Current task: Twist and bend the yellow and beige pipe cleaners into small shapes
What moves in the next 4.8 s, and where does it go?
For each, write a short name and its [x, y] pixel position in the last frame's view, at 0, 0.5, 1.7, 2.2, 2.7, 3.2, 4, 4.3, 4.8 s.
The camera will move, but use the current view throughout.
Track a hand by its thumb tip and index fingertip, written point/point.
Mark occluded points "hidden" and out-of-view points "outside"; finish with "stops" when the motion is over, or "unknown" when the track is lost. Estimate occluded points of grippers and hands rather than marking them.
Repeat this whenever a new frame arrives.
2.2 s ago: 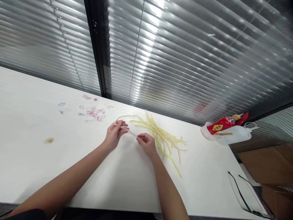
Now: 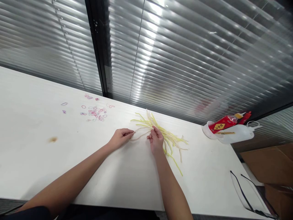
beige pipe cleaner: [133, 135] [134, 136] [141, 133] [142, 132] [140, 129] [137, 127] [138, 132] stops
left hand: [134, 134]/[135, 134] [134, 135]/[135, 136] [136, 140]/[137, 131] [135, 137]/[137, 133] [131, 132]/[133, 132] [128, 128]/[130, 127] [132, 133]/[134, 131] [132, 134]/[135, 133] [130, 133]/[133, 132]
right hand: [152, 130]/[153, 127] [152, 130]/[152, 127] [155, 129]/[155, 130] [156, 129]/[156, 129] [152, 131]/[153, 131] [148, 134]/[147, 134] [146, 136]/[143, 135] stops

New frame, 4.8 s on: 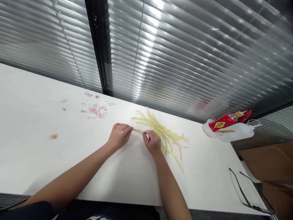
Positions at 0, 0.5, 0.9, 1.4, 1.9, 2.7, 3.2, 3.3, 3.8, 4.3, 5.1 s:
left hand: [130, 130]/[133, 129] [136, 134]/[136, 135] [136, 134]/[136, 135] [132, 126]/[132, 128] [130, 126]/[129, 127] [131, 125]/[129, 128] [133, 129]/[129, 137] [133, 129]/[129, 137] [133, 131]/[127, 139] [134, 132]/[128, 139] [135, 135]/[132, 139]
right hand: [145, 134]/[143, 133] [147, 132]/[145, 129] [148, 132]/[145, 129] [142, 135]/[140, 133] [139, 135]/[137, 134] [138, 136]/[139, 136] [139, 136]/[138, 135] [139, 136]/[138, 136] [138, 137]/[137, 137] [139, 137]/[138, 136] [137, 137]/[135, 136]

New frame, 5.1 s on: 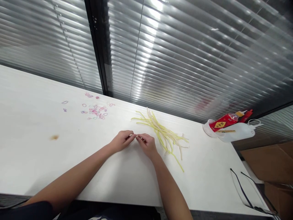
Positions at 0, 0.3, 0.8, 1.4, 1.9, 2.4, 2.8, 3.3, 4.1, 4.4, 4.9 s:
beige pipe cleaner: [135, 135] [133, 136] [132, 136] [132, 135] [132, 134] [133, 135] [122, 121] stops
beige pipe cleaner: [173, 139] [173, 139] [173, 139] [173, 139] [173, 139] [173, 139] [173, 139] [173, 139] [172, 139] [165, 136] [154, 136]
left hand: [135, 135]/[132, 140] [136, 138]/[131, 142] [136, 138]/[134, 143] [136, 137]/[135, 143] [136, 136]/[134, 142] [133, 130]/[130, 139] [117, 117]/[123, 126] [119, 118]/[124, 126] [128, 122]/[128, 129] [133, 127]/[132, 131] [136, 130]/[136, 132]
right hand: [138, 138]/[135, 137] [137, 139]/[134, 139] [137, 139]/[134, 138] [137, 140]/[133, 142] [137, 140]/[134, 143] [138, 139]/[135, 137] [143, 136]/[141, 131] [150, 132]/[154, 125] [150, 132]/[154, 126] [144, 135]/[146, 127] [138, 140]/[136, 133]

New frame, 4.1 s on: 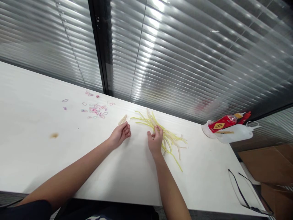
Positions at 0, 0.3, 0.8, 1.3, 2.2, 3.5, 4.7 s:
beige pipe cleaner: [171, 139] [164, 136] [154, 135] [149, 127] [150, 123] [146, 114] [142, 115]
left hand: [128, 122]/[128, 128] [133, 126]/[132, 130] [136, 130]/[136, 131] [129, 123]/[130, 124] [127, 122]/[129, 123] [135, 134]/[135, 128] [136, 138]/[139, 135]
right hand: [150, 131]/[154, 125] [144, 135]/[146, 127] [138, 140]/[136, 132] [147, 134]/[150, 125] [170, 128]/[172, 125] [144, 134]/[145, 131] [141, 134]/[140, 134]

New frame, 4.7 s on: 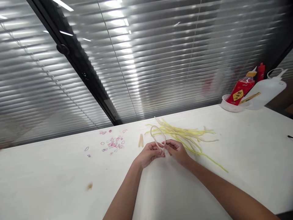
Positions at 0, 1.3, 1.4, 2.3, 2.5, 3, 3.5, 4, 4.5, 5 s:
beige pipe cleaner: [155, 126] [162, 128] [163, 129] [171, 142] [170, 144] [170, 149] [170, 151] [172, 150] [173, 152] [169, 146]
left hand: [162, 152]/[163, 147] [162, 157]/[162, 157] [163, 158]/[163, 158] [162, 162]/[163, 162] [162, 164]/[163, 164] [162, 166]/[164, 165] [161, 165]/[163, 165] [161, 165]/[163, 164] [161, 166]/[163, 164] [163, 160]/[163, 160]
right hand: [164, 146]/[163, 145] [165, 146]/[162, 146] [166, 148]/[161, 145] [169, 148]/[168, 147] [167, 146]/[170, 149] [168, 148]/[172, 153] [169, 143]/[169, 151] [172, 144]/[174, 148] [179, 141]/[178, 144] [166, 152]/[165, 147]

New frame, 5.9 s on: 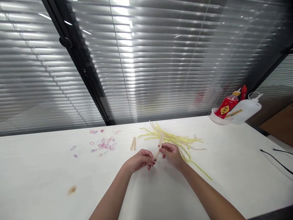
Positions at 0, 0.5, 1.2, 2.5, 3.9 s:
beige pipe cleaner: [159, 148] [162, 146] [159, 149] [154, 152] [154, 151]
left hand: [154, 161]/[154, 161] [153, 152]/[154, 151] [149, 147]/[149, 149] [150, 148]/[148, 150] [150, 147]/[149, 147]
right hand: [160, 149]/[159, 148] [163, 145]/[161, 147] [160, 150]/[162, 154] [157, 151]/[161, 156] [156, 153]/[156, 157]

